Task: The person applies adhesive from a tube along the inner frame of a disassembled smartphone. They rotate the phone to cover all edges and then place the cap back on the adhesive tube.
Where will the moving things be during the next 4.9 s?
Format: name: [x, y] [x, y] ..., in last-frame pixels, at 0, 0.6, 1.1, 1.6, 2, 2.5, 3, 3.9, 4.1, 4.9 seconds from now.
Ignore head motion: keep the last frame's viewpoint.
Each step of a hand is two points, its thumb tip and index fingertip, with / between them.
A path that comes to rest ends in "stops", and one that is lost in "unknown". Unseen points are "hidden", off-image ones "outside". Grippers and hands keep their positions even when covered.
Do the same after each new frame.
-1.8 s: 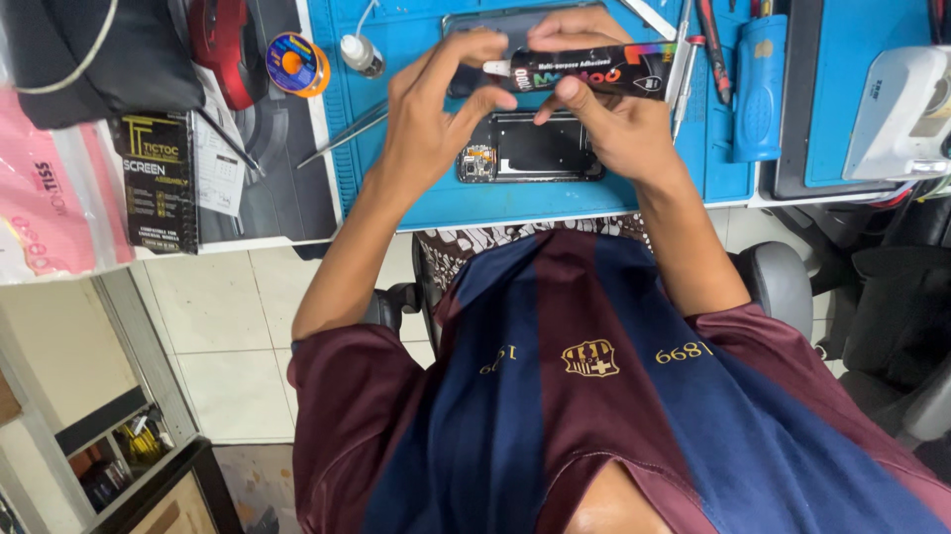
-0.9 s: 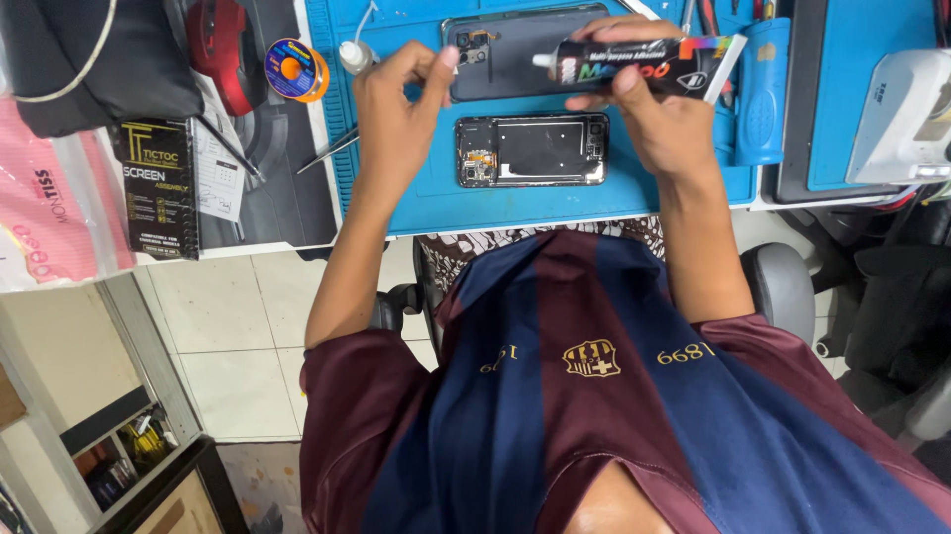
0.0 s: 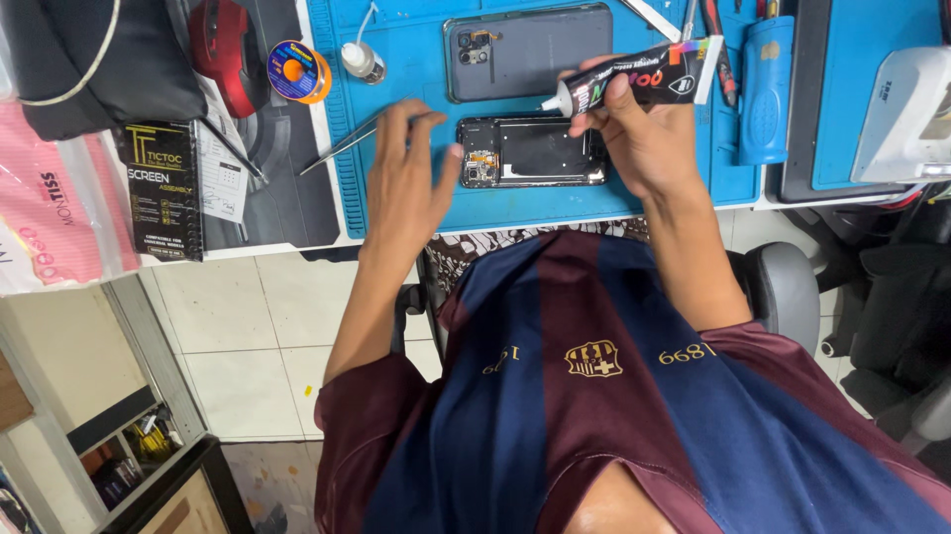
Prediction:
black adhesive tube: [636, 80] [640, 88] [641, 115] [630, 175] [633, 211] [631, 223] [654, 208] [623, 223] [621, 223] [629, 219]
disassembled black smartphone frame: [532, 151] [527, 158] [536, 174] [571, 149] [628, 120] [635, 123] [621, 113] [626, 118] stops
left hand: [458, 149]/[441, 119] [487, 207]/[463, 121] [524, 231]/[501, 141] [532, 171]/[547, 132] [579, 171]/[584, 114] [586, 177]/[594, 124] [576, 168]/[580, 114] [585, 173]/[585, 114] stops
right hand: [618, 79]/[591, 66] [607, 87]/[593, 56] [606, 113]/[588, 86] [576, 165]/[579, 133] [593, 179]/[605, 159] [591, 189]/[604, 173] [587, 183]/[610, 142] [579, 192]/[582, 174] [578, 194]/[582, 174] [582, 185]/[591, 170]

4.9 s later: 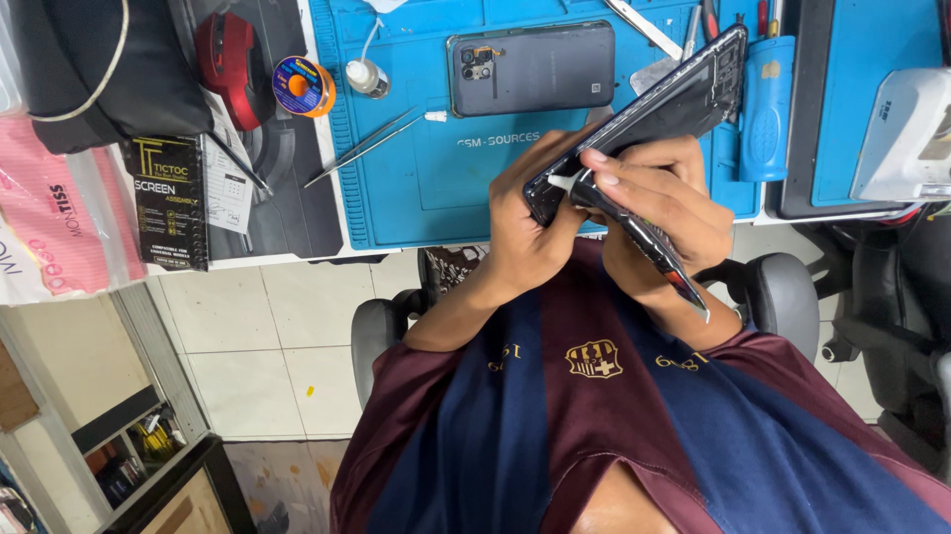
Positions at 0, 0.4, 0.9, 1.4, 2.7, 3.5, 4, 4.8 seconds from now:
black adhesive tube: [636, 227] [642, 227] [636, 238] [640, 236] [664, 227] [671, 229] [671, 229] [691, 222]
disassembled black smartphone frame: [639, 128] [641, 127] [646, 130] [646, 132] [653, 133] [654, 136] stops
left hand: [593, 178]/[594, 122] [589, 180]/[594, 127] [589, 183]/[597, 134] [590, 181]/[600, 129] [596, 181]/[611, 131] [602, 180]/[615, 132] [601, 179]/[614, 131] [613, 181]/[622, 132]
right hand: [588, 192]/[597, 177] [595, 191]/[609, 176] [596, 196]/[606, 186] [601, 193]/[612, 187] [632, 175]/[636, 175] [633, 178]/[643, 174] [630, 178]/[646, 174] [650, 161]/[667, 162]

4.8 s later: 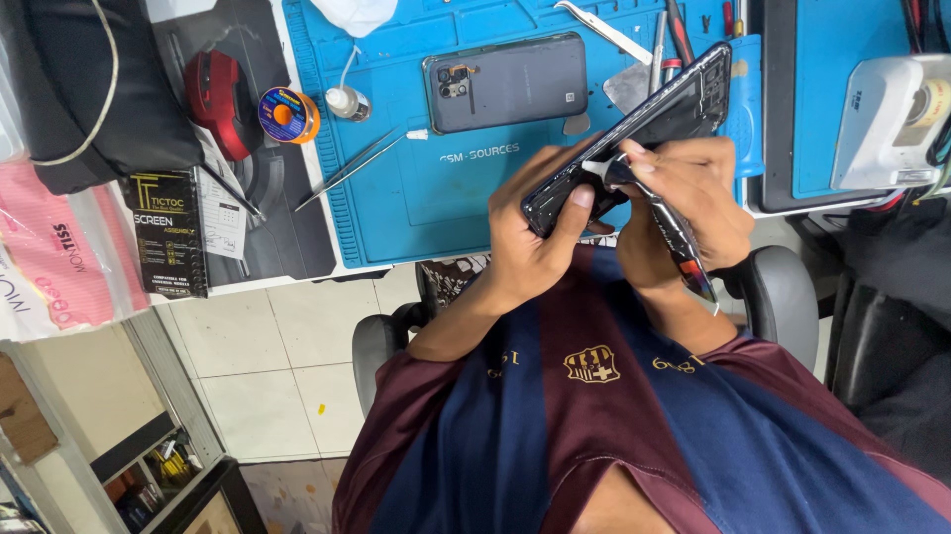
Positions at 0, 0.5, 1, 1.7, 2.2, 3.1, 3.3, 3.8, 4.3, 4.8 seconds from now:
black adhesive tube: [664, 220] [657, 225] [670, 221] [676, 208] [724, 198] [672, 220] [666, 224] [668, 220] [671, 215] [681, 212]
right hand: [621, 163]/[634, 164] [616, 178]/[630, 174] [626, 164]/[643, 164] [632, 157]/[652, 157] [674, 151]/[715, 124] [619, 176]/[637, 161] [618, 182]/[630, 165] [614, 181]/[634, 155] [618, 175]/[637, 153] [621, 170]/[646, 150]

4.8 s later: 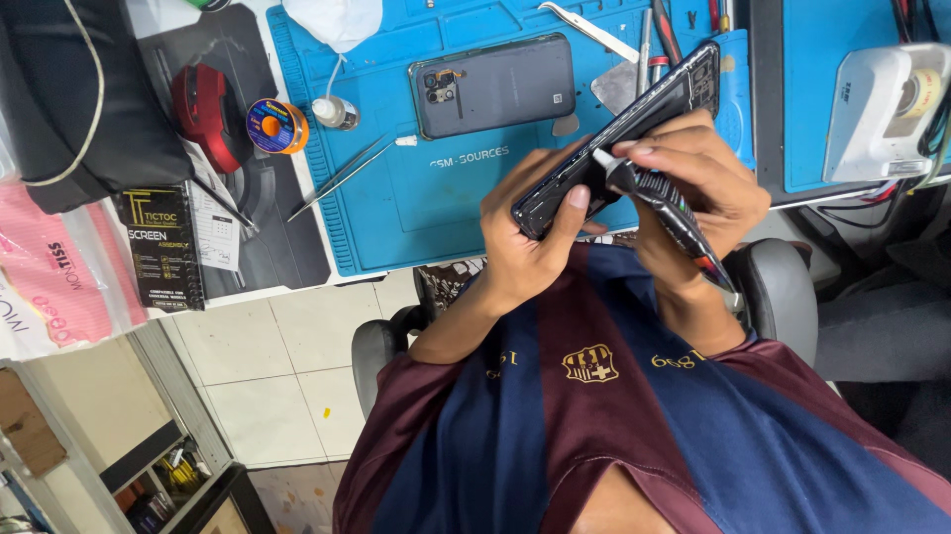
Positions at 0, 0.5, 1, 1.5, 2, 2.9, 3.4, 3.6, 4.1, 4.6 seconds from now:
black adhesive tube: [672, 212] [665, 216] [674, 204] [670, 209] [683, 199] [680, 201] [692, 196] stops
right hand: [610, 171]/[634, 151] [608, 179]/[628, 155] [612, 169]/[635, 147] [608, 169]/[636, 147] [618, 165]/[645, 142] [620, 161]/[649, 142] [622, 158]/[658, 137] [626, 156]/[658, 135] [627, 157]/[662, 136] [632, 155]/[667, 133]

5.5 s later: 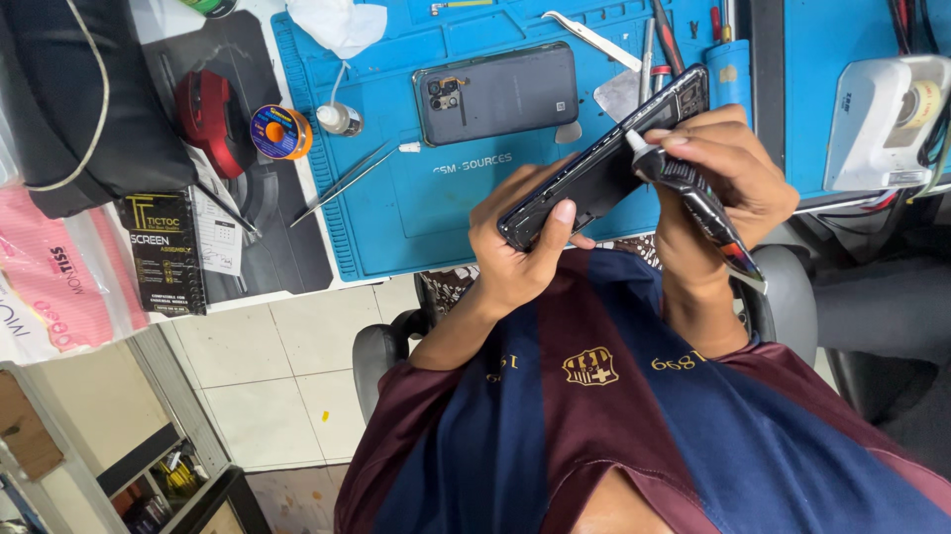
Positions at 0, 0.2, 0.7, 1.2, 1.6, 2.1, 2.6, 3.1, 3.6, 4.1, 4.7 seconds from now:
black adhesive tube: [698, 197] [702, 200] [714, 195] [718, 197] [728, 196] [723, 197] [730, 197] [737, 190] stops
right hand: [637, 155]/[670, 138] [638, 156]/[673, 139] [647, 158]/[679, 138] [657, 159]/[687, 135] [661, 155]/[691, 134] [663, 156]/[693, 135] [666, 154]/[699, 133] [674, 149]/[703, 132] [676, 146]/[709, 131] stops

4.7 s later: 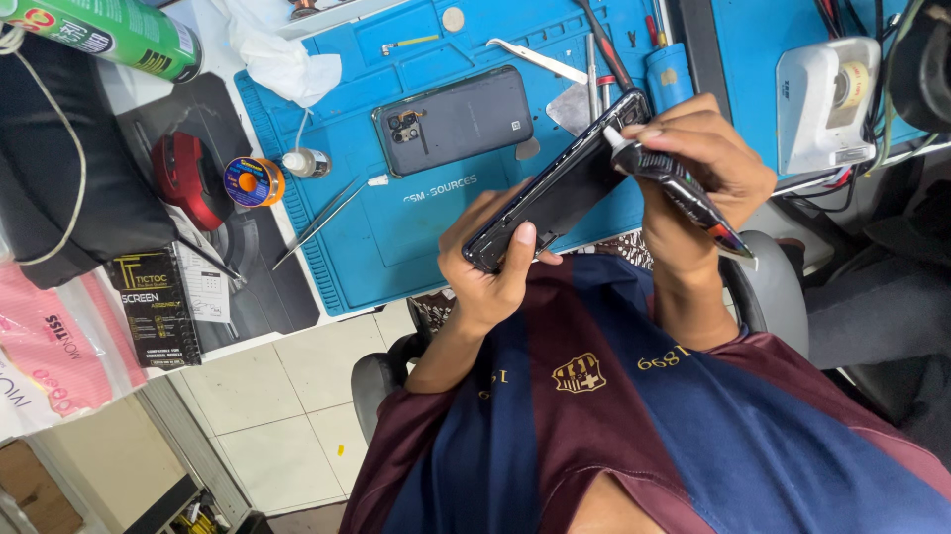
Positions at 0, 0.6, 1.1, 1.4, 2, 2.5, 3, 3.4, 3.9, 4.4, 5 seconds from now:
black adhesive tube: [681, 187] [688, 184] [700, 179] [702, 179] [706, 179] [716, 172] [719, 170] [753, 132] [713, 53] [639, 101] [612, 234]
disassembled black smartphone frame: [559, 182] [560, 183] [561, 184] [561, 185] [562, 186] [565, 187] [563, 186] [559, 168] [576, 186] [556, 212] [554, 200]
left hand: [529, 221]/[529, 181] [530, 223]/[530, 183] [531, 223]/[532, 184] [530, 224]/[533, 184] [530, 223]/[533, 184] [532, 224]/[534, 185] [530, 224]/[533, 184] [512, 221]/[510, 166] [499, 267]/[531, 176] [546, 208]/[510, 135] [555, 207]/[521, 143]
right hand: [622, 152]/[647, 132] [627, 148]/[655, 130] [636, 142]/[663, 125] [640, 139]/[666, 122] [644, 139]/[674, 122] [647, 137]/[679, 122] [656, 131]/[689, 115] [717, 94]/[718, 64] [643, 29]/[623, 22] [557, 101]/[558, 47] [554, 215]/[565, 172]

